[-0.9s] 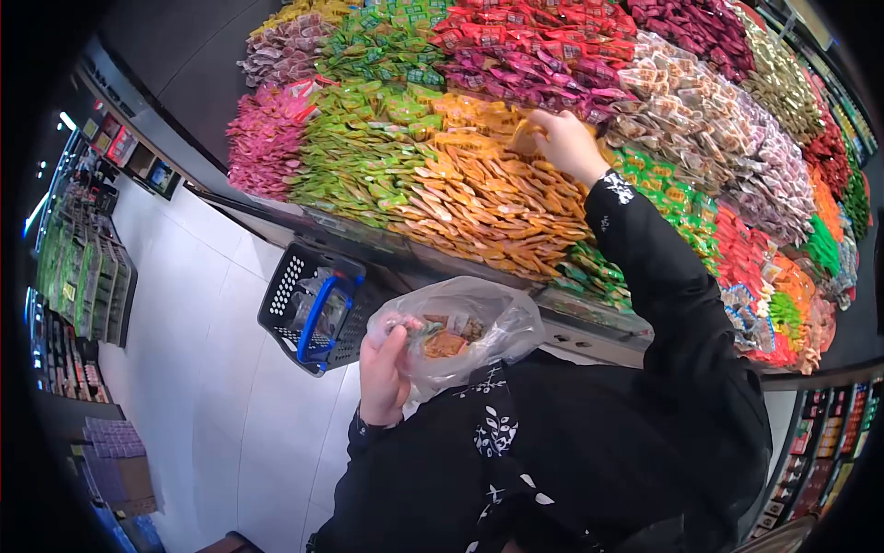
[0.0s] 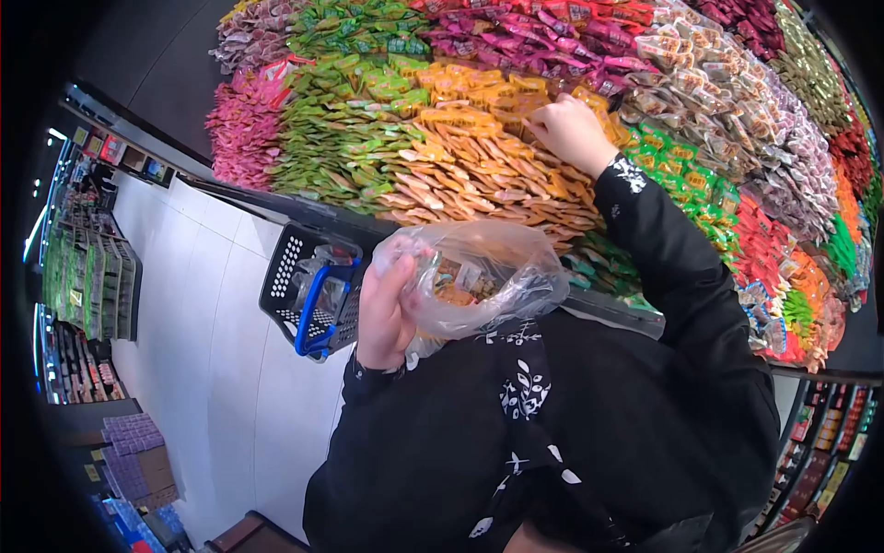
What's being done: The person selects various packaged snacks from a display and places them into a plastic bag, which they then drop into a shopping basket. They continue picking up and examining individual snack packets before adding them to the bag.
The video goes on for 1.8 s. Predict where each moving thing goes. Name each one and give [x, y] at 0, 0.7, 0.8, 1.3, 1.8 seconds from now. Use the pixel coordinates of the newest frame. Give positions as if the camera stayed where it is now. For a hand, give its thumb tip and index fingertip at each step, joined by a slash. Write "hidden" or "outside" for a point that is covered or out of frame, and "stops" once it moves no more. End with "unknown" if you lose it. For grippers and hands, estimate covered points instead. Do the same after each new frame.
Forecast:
clear plastic bag with snacks: [470, 281] [386, 302] [385, 303] [364, 333] [380, 338]
left hand: [402, 261]/[411, 239] [358, 267]/[381, 249] [354, 279]/[378, 260] [347, 309]/[366, 293] [359, 304]/[376, 285]
right hand: [531, 126]/[544, 128] [407, 293]/[404, 285] [390, 285]/[390, 271] [399, 322]/[398, 299] [434, 383]/[435, 355]

